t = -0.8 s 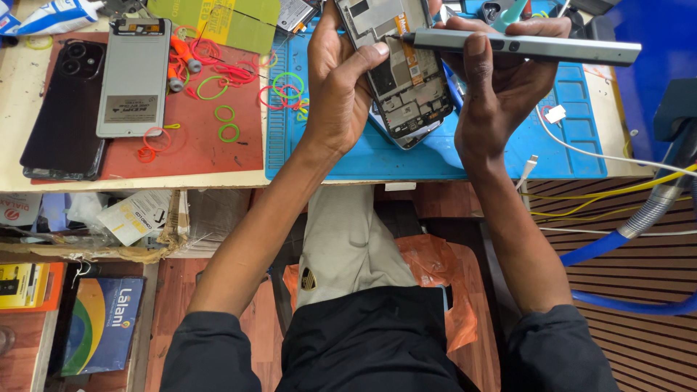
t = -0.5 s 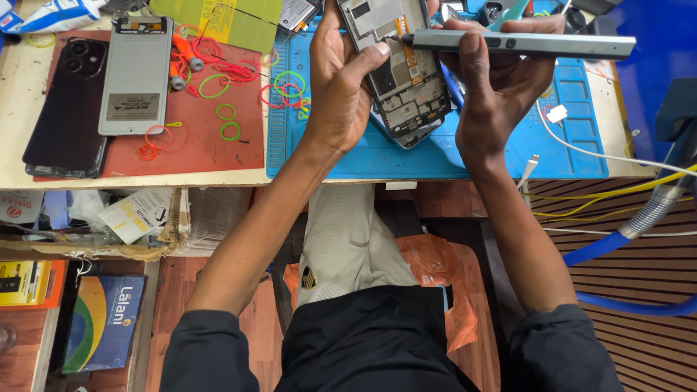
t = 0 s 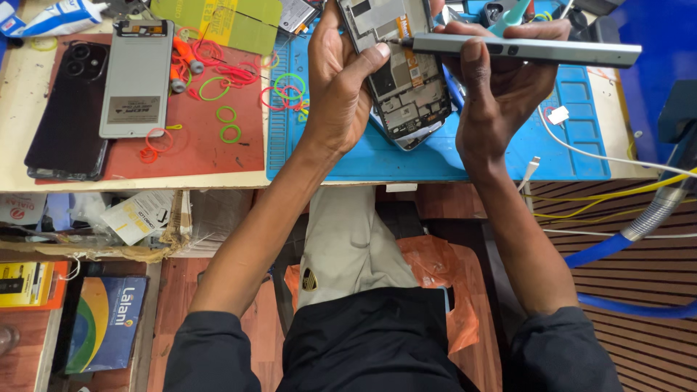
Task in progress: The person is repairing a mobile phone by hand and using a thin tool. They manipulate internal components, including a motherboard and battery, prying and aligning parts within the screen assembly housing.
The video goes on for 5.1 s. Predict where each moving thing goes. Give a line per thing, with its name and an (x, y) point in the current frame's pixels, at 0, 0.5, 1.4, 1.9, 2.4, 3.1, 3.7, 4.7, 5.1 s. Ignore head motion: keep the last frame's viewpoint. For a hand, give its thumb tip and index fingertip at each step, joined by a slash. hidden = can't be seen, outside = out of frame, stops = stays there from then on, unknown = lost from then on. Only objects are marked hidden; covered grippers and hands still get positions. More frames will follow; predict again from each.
left hand: (384, 50)/(370, 6) (388, 50)/outside (385, 49)/outside (385, 50)/(367, 0) (391, 47)/(380, 4) (375, 33)/outside outside (384, 49)/outside (383, 47)/outside

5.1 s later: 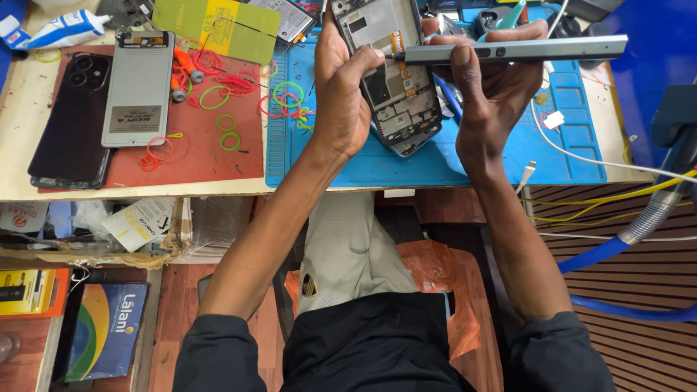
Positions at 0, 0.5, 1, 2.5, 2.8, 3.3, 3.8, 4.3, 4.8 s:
opened phone chassis: (387, 68) (385, 68) (383, 72) (385, 74) (384, 74) (391, 63) (396, 59) stops
grey pen-shaped electric tool: (511, 50) (506, 51) (501, 53) (499, 49) (497, 51) (505, 45) (518, 46) (521, 45) (514, 47)
left hand: (375, 58)/outside (373, 60)/(372, 4) (371, 59)/(368, 8) (341, 24)/outside (337, 25)/outside (355, 19)/outside (381, 46)/outside (390, 60)/outside (395, 50)/outside
right hand: (462, 47)/(496, 42) (454, 47)/(488, 46) (452, 49)/(483, 43) (449, 50)/(480, 39) (447, 51)/(476, 44) (461, 47)/(485, 34) (479, 44)/(506, 32) (480, 45)/(508, 34) (475, 47)/(501, 35)

